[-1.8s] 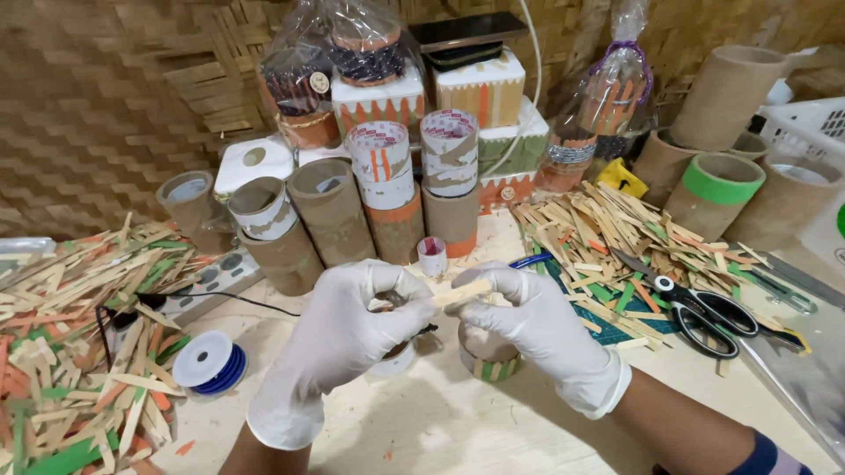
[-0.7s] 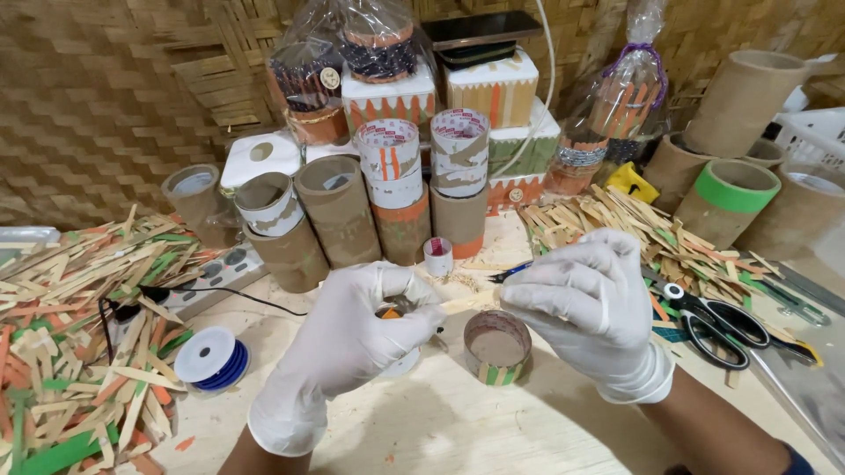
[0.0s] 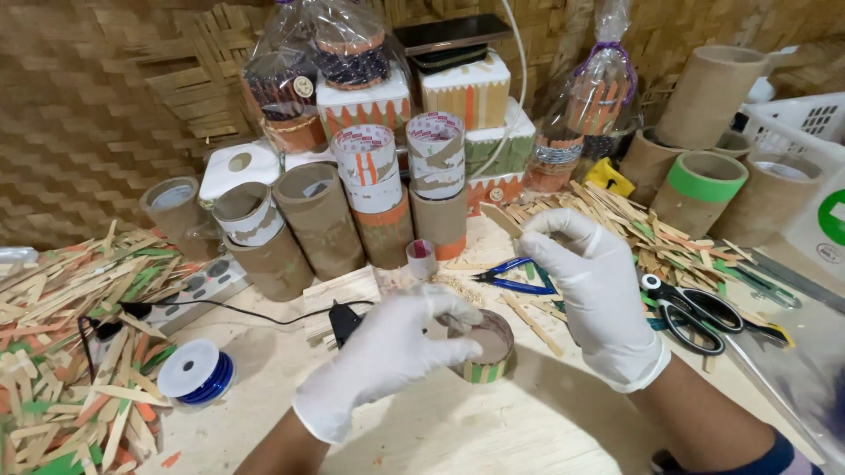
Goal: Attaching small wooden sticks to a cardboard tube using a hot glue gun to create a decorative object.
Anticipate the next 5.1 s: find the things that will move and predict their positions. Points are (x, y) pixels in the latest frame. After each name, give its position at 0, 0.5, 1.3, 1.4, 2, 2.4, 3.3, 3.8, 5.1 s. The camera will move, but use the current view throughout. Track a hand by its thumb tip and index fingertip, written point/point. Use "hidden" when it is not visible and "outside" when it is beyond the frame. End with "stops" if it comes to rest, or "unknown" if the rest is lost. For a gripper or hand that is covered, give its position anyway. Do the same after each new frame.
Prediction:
pointed plain wooden stick: (504, 222) (529, 192) (448, 281) (449, 281) (456, 281) (474, 256) (477, 261) (478, 262) (502, 222)
left hand: (478, 352)/(477, 327) (485, 300)/(452, 257) (436, 292)/(426, 304) (430, 298)/(427, 309) (465, 319)/(431, 313) (437, 299)/(438, 301) (457, 349)/(459, 350) (484, 333)/(447, 263) (484, 348)/(488, 329)
right hand: (522, 239)/(523, 238) (548, 219)/(546, 230) (481, 290)/(482, 286) (482, 290)/(485, 287) (485, 291)/(488, 289) (499, 272)/(504, 269) (499, 277)/(504, 271) (501, 279)/(503, 273) (522, 250)/(523, 256)

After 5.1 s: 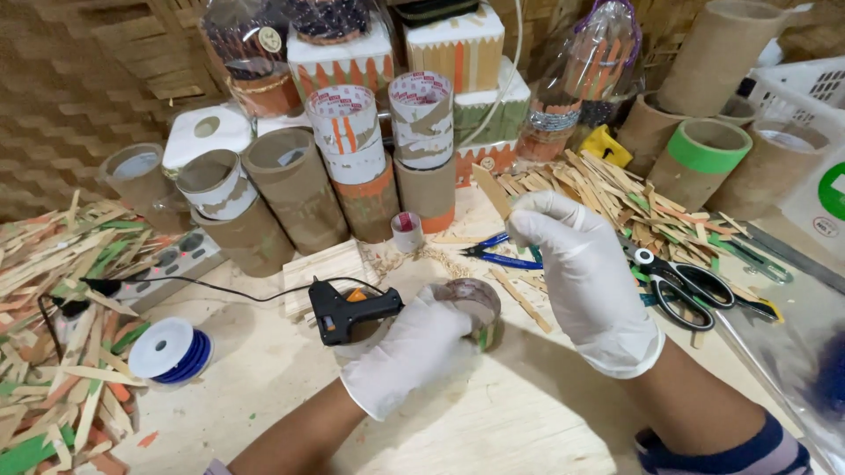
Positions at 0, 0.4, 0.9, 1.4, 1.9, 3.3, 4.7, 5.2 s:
pointed plain wooden stick: (492, 193) (481, 211) (454, 248) (449, 254) (436, 263) (420, 271) (428, 284) (435, 272)
short cardboard tube with green and plain sticks: (471, 311) (418, 235) (423, 242) (428, 246) (422, 252) (408, 253) (422, 259) (436, 254)
left hand: (473, 323)/(477, 304) (425, 269)/(432, 239) (424, 286)/(431, 242) (437, 296)/(432, 260) (437, 302)/(422, 279) (430, 272)/(403, 277) (438, 283)/(424, 297) (448, 293)/(425, 280)
right hand: (514, 224)/(515, 230) (503, 231)/(508, 226) (482, 256)/(482, 260) (482, 262)/(481, 260) (461, 276)/(467, 264) (445, 297)/(449, 284) (451, 287)/(460, 286) (451, 283)/(466, 283)

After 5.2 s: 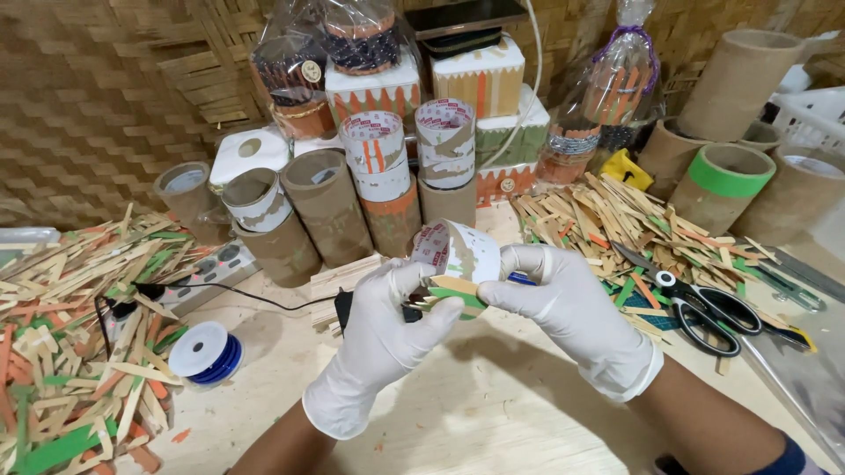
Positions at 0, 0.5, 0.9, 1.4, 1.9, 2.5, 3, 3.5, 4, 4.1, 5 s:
short cardboard tube with green and plain sticks: (456, 267) (455, 263) (450, 265) (456, 262) (450, 265) (474, 298) (474, 300) (475, 315) stops
left hand: (465, 304)/(444, 291) (456, 281)/(446, 277) (458, 289)/(440, 287) (464, 283)/(451, 283) (461, 290)/(442, 294) (485, 335)/(489, 321) (426, 310)/(455, 326) (549, 397)/(556, 380) (554, 414)/(565, 397) (558, 412)/(570, 402) (540, 400)/(559, 396)
right hand: (469, 295)/(483, 295) (456, 289)/(475, 288) (454, 296)/(476, 296) (455, 287)/(476, 288) (488, 256)/(493, 291) (646, 159)/(620, 201) (759, 139)/(754, 149) unknown

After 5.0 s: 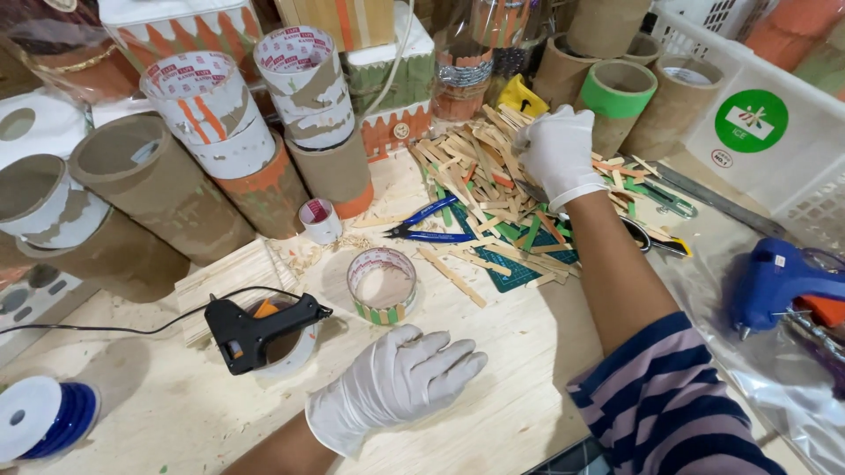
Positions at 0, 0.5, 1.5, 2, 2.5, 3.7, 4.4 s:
left hand: (461, 366)/(478, 359) (459, 382)/(480, 371) (487, 425)/(501, 419) (481, 411)/(504, 410) (478, 402)/(504, 398) (463, 390)/(492, 386) (468, 378)/(492, 371)
right hand: (528, 151)/(523, 155) (510, 158)/(540, 151) (530, 154)/(527, 158) (509, 221)/(520, 204) (551, 183)/(557, 179) (591, 155)/(602, 162) (599, 140)/(589, 140)

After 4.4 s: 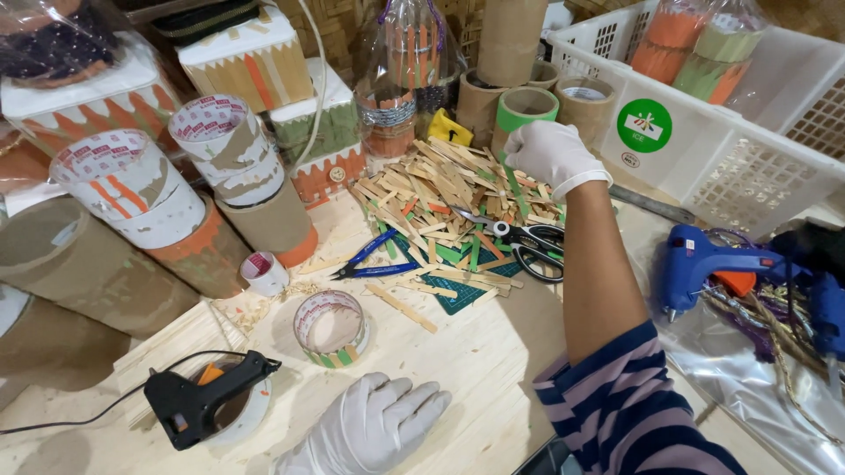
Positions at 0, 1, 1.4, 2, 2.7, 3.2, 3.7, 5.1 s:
wooden stick with one green side: hidden hidden hidden hidden hidden (401, 280) (351, 331) (229, 316)
left hand: (422, 408)/(443, 396) (420, 403)/(443, 395) (420, 404)/(443, 395) (415, 402)/(442, 395) (424, 405)/(447, 396) (398, 373)/(395, 352) (359, 353)/(370, 349) (221, 327)/(225, 323)
right hand: (517, 161)/(509, 162) (506, 197)/(517, 188) (507, 184)/(519, 182) (498, 182)/(503, 184) (486, 190)/(483, 187) (397, 269)/(365, 254) (348, 324)/(339, 322) (255, 326)/(233, 281)

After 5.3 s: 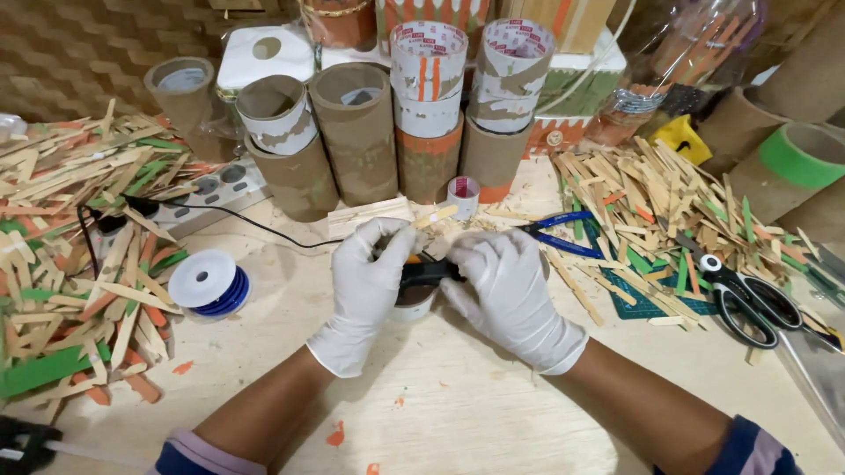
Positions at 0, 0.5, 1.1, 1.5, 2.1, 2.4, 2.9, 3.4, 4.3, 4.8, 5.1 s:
black hot glue gun: (425, 272) (422, 261) (506, 185) (468, 241) (462, 240) (465, 240) (467, 240) (466, 240) (450, 226) (375, 279) (427, 276)
wooden stick with one green side: (434, 218) (449, 225) (412, 216) (409, 210) (409, 213) (410, 214) (411, 215) (410, 215) (349, 175) (348, 186) (447, 248)
left hand: (412, 233)/(416, 231) (423, 243)/(422, 243) (396, 230)/(397, 231) (390, 228)/(393, 228) (393, 231)/(394, 230) (394, 232)/(396, 232) (395, 234)/(397, 233) (397, 234)/(396, 231) (333, 200)/(337, 196) (325, 213)/(328, 212) (422, 261)/(422, 265)
right hand: (443, 284)/(450, 252) (427, 278)/(436, 253) (501, 214)/(486, 220) (467, 265)/(476, 241) (454, 263)/(459, 243) (464, 264)/(470, 239) (464, 264)/(475, 236) (459, 263)/(468, 236) (444, 249)/(457, 217) (409, 282)/(401, 249) (491, 266)/(495, 241)

